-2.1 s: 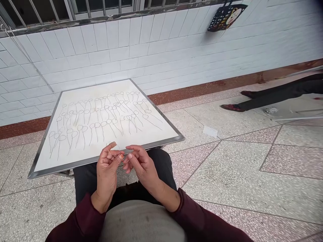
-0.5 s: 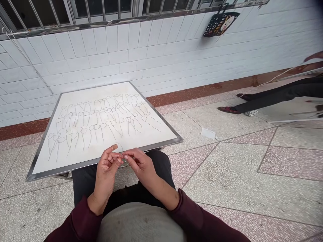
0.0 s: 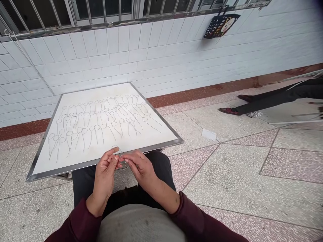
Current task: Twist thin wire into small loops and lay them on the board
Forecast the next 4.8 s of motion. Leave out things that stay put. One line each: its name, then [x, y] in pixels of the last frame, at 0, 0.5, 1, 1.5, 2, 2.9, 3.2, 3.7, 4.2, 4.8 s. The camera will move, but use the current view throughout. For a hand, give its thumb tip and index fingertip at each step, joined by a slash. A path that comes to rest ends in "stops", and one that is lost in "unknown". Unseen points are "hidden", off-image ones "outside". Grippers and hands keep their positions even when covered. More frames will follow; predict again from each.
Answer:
thin metal wire with a loop: [120, 156] [119, 156] [114, 155] [111, 154] [113, 153] [117, 154] [117, 155] [118, 155] [117, 156] [125, 158]
left hand: [118, 154]/[118, 148] [119, 156]/[120, 150] [113, 153]/[113, 147] [109, 149]/[108, 143] [111, 149]/[110, 142] [116, 155]/[112, 146] [116, 155]/[110, 145] [116, 155]/[108, 144] [116, 155]/[106, 141] [122, 160]/[114, 145]
right hand: [127, 159]/[121, 157] [127, 161]/[121, 159] [127, 161]/[123, 158] [121, 164]/[124, 167] [120, 162]/[117, 162] [121, 162]/[118, 165] [119, 163]/[118, 166] [121, 161]/[117, 163] [123, 165]/[117, 163] [124, 155]/[125, 156]

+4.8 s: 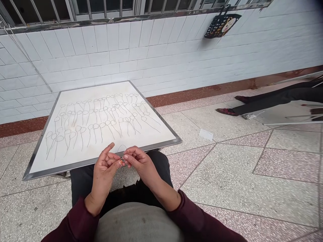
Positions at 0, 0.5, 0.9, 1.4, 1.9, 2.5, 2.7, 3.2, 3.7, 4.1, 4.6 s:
thin metal wire with a loop: [124, 158] [125, 160] [125, 163] [125, 164] [124, 163] [123, 166] [124, 168] [121, 165] [121, 166] [122, 163] [123, 163]
left hand: [121, 159]/[113, 144] [122, 160]/[115, 146] [121, 163]/[115, 149] [121, 163]/[117, 151] [119, 161]/[115, 149] [122, 164]/[118, 152] [121, 165]/[116, 153] [115, 161]/[111, 150] [116, 161]/[112, 152] [117, 160]/[114, 151] [119, 162]/[115, 153]
right hand: [124, 155]/[124, 155] [125, 156]/[124, 152] [126, 159]/[124, 155] [127, 160]/[122, 153] [127, 159]/[122, 153] [125, 158]/[118, 157] [122, 159]/[116, 159] [126, 155]/[121, 154] [124, 160]/[119, 156] [125, 158]/[120, 153] [126, 157]/[122, 154]

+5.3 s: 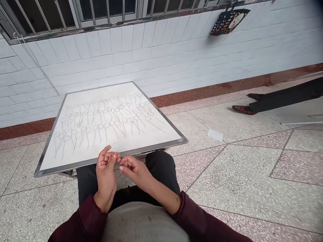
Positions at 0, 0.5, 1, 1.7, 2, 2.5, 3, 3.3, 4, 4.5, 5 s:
thin metal wire with a loop: [119, 156] [116, 156] [112, 154] [116, 148] [121, 141] [139, 145] [135, 152] [137, 154] [145, 155] [153, 144] [144, 150]
left hand: [115, 153]/[109, 147] [113, 154]/[106, 145] [108, 152]/[101, 144] [113, 147]/[107, 141] [117, 137]/[111, 132] [137, 141]/[132, 134] [130, 150]/[127, 140] [131, 159]/[127, 146] [143, 156]/[136, 146] [146, 166]/[142, 157] [139, 152]/[135, 145]
right hand: [120, 167]/[121, 165] [122, 165]/[117, 162] [122, 166]/[118, 166] [129, 166]/[128, 168] [137, 166]/[138, 172] [146, 159]/[143, 157] [137, 147]/[137, 150] [137, 146]/[138, 150] [144, 145]/[141, 148] [160, 126]/[158, 129] [145, 137]/[144, 141]

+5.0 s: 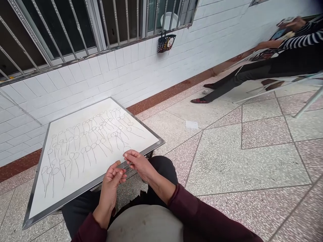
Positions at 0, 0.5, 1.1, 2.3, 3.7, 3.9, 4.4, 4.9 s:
thin metal wire with a loop: [126, 165] [125, 169] [118, 172] [115, 168] [118, 168] [117, 170] [115, 166] [114, 166]
left hand: [121, 169]/[119, 162] [123, 172]/[122, 165] [116, 172]/[114, 163] [111, 166]/[109, 158] [115, 168]/[116, 160] [116, 168]/[117, 160] [112, 165]/[113, 156] [110, 166]/[111, 156]
right hand: [123, 154]/[125, 156] [123, 158]/[122, 158] [115, 167]/[116, 167] [117, 163]/[116, 166] [121, 166]/[120, 167] [119, 169]/[117, 172] [121, 163]/[118, 164] [123, 163]/[118, 163]

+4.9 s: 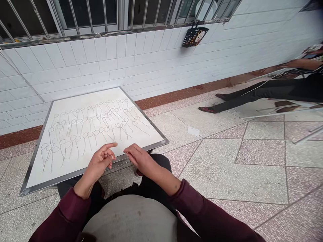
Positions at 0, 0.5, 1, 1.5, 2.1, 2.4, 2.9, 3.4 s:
right hand: [128, 154]/[123, 152] [129, 155]/[124, 153] [131, 156]/[123, 155] [134, 156]/[127, 157] [128, 156]/[123, 154] [124, 156]/[120, 155] [122, 154]/[119, 155] [121, 151]/[119, 152]

